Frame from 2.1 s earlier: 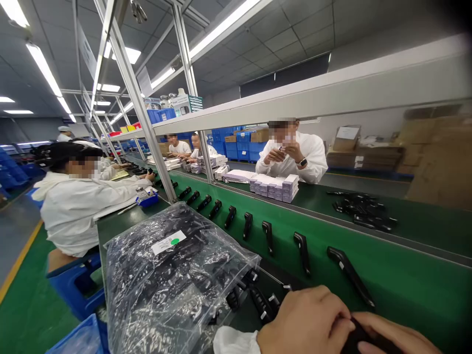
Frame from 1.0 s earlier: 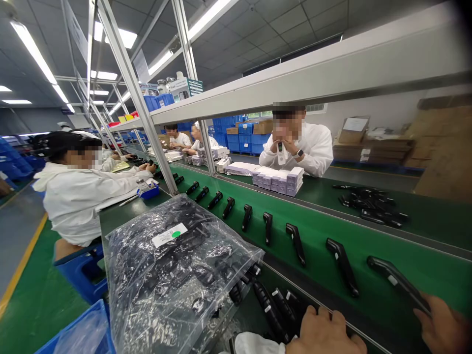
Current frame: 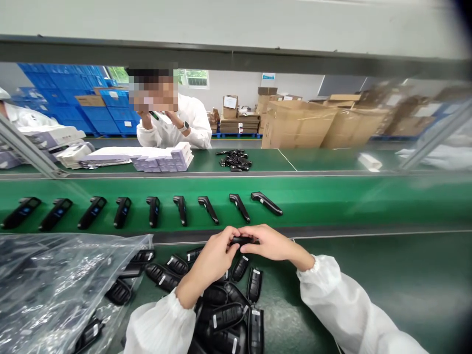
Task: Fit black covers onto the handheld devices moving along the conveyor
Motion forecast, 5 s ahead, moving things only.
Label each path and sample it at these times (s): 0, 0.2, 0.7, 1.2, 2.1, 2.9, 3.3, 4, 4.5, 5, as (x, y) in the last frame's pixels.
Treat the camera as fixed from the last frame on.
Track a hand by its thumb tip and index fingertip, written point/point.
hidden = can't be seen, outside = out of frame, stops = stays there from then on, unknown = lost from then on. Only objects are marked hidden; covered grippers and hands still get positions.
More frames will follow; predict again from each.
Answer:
black plastic cover: (243, 240) (241, 232) (255, 207) (296, 217) stops
black plastic cover: hidden hidden (235, 252) (214, 232) (250, 207) (347, 222) stops
black plastic cover: hidden hidden hidden hidden (200, 231) (245, 213) (248, 208) (315, 218) stops
black plastic cover: hidden hidden hidden hidden hidden (213, 264) (212, 250) (235, 223) (250, 210) (259, 206)
black plastic cover: hidden hidden hidden hidden hidden hidden hidden (219, 271) (224, 267) (220, 236)
left hand: (237, 244)/(242, 238) (240, 244)/(240, 235) (235, 259)/(243, 250) (224, 231)/(225, 224) (211, 233)/(214, 228) (214, 269)/(219, 266) (218, 240)/(218, 243) (225, 247)/(223, 242) (217, 270)/(226, 262) (223, 238)/(220, 238)
right hand: (241, 246)/(234, 238) (247, 230)/(243, 227) (259, 212)/(259, 203) (224, 231)/(220, 223) (254, 209)/(255, 203) (251, 217)/(248, 205) (247, 213)/(247, 203) (238, 221)/(236, 216) (254, 212)/(255, 206) (263, 210)/(262, 202)

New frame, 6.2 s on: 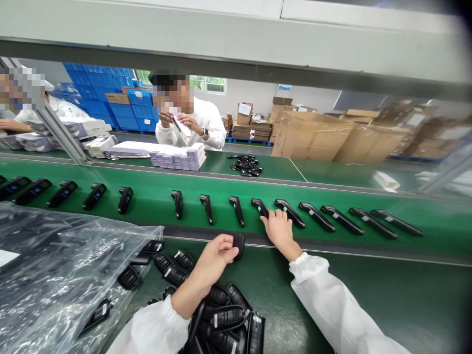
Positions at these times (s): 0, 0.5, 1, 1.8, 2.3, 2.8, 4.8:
black plastic cover: (265, 213) (282, 222) (282, 222) (282, 222) (282, 222) (282, 222) hidden
black plastic cover: (237, 246) (238, 233) (260, 214) (278, 220) (278, 220) (278, 220) hidden
black plastic cover: hidden hidden hidden (225, 234) (262, 220) (268, 216) hidden
black plastic cover: hidden hidden hidden hidden (190, 264) (203, 246) hidden
left hand: (241, 254)/(240, 250) (222, 253)/(219, 240) (195, 255)/(200, 247) (223, 249)/(221, 247) (196, 264)/(195, 254) (204, 245)/(204, 245) (202, 266)/(202, 263)
right hand: (265, 218)/(268, 214) (241, 230)/(238, 226) (262, 216)/(263, 210) (231, 240)/(233, 236) (262, 225)/(258, 220) (265, 221)/(268, 212) unknown

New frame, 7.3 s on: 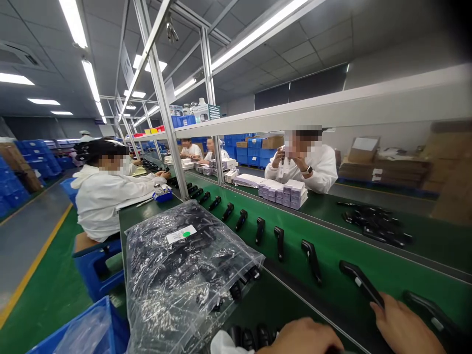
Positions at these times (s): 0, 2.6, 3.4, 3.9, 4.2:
black plastic cover: hidden (384, 329) (402, 305) (469, 343) (469, 343)
black plastic cover: hidden hidden (327, 305) (367, 333) (386, 301)
left hand: outside/(342, 347) (276, 283)/(302, 300) (329, 310)/(328, 311) outside outside
right hand: (375, 305)/(374, 304) (379, 335)/(361, 309) (385, 302)/(385, 288) (371, 349)/(349, 314) (386, 310)/(376, 290)

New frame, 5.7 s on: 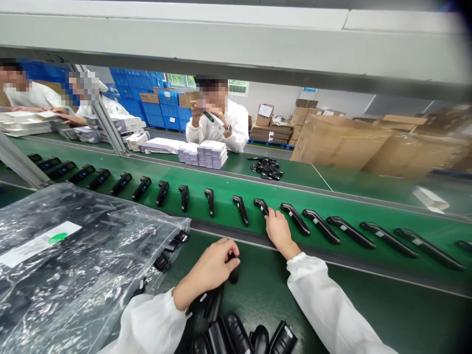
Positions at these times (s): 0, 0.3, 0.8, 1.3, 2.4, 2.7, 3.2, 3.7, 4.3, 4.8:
black plastic cover: (233, 267) (241, 245) (259, 219) (270, 223) hidden hidden hidden hidden hidden hidden
black plastic cover: hidden hidden (214, 276) (224, 262) (260, 219) (263, 217) hidden hidden hidden hidden
black plastic cover: hidden hidden hidden hidden hidden (225, 282) (246, 251) (257, 220) (267, 212) (281, 222)
black plastic cover: hidden hidden hidden hidden hidden hidden hidden (284, 326) (240, 247) (258, 219)
left hand: (236, 262)/(236, 261) (238, 243)/(232, 244) (208, 287)/(215, 273) (220, 273)/(229, 256) (229, 295)/(226, 279) (233, 296)/(233, 274) (237, 247)/(241, 258) (290, 345)/(287, 323) (231, 243)/(234, 246) (201, 275)/(209, 261)
right hand: (268, 217)/(270, 209) (240, 247)/(232, 234) (262, 223)/(258, 215) (247, 231)/(245, 219) (260, 226)/(262, 216) (264, 221)/(266, 223) (245, 254)/(238, 245) (260, 223)/(258, 211) (265, 217)/(264, 208) (256, 220)/(252, 214)

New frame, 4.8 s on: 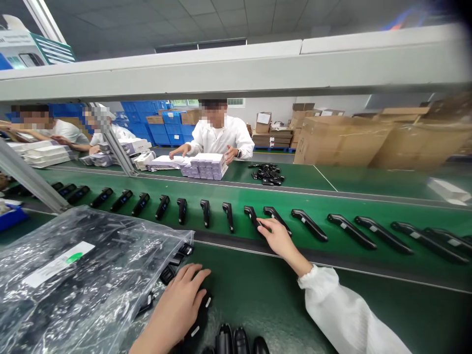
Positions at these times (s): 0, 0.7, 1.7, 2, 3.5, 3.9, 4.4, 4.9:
black plastic cover: (259, 225) (267, 222) (301, 226) (301, 226) hidden hidden hidden hidden
black plastic cover: hidden (219, 262) (265, 218) (272, 224) hidden hidden hidden hidden
black plastic cover: hidden hidden (208, 273) (220, 259) hidden hidden hidden hidden
black plastic cover: hidden hidden hidden hidden (227, 252) (257, 223) (265, 224) hidden
black plastic cover: hidden hidden hidden hidden hidden (228, 341) (225, 267) (234, 252)
left hand: (206, 285)/(214, 271) (220, 260)/(221, 261) (202, 272)/(206, 270) (222, 265)/(220, 261) (220, 280)/(219, 265) (229, 329)/(235, 319) (218, 270)/(216, 268) (225, 272)/(227, 269)
right hand: (258, 226)/(254, 220) (266, 223)/(268, 216) (266, 223)/(266, 214) (241, 241)/(236, 231) (233, 253)/(230, 253) (262, 228)/(260, 218) (240, 241)/(235, 233) (237, 250)/(230, 240)

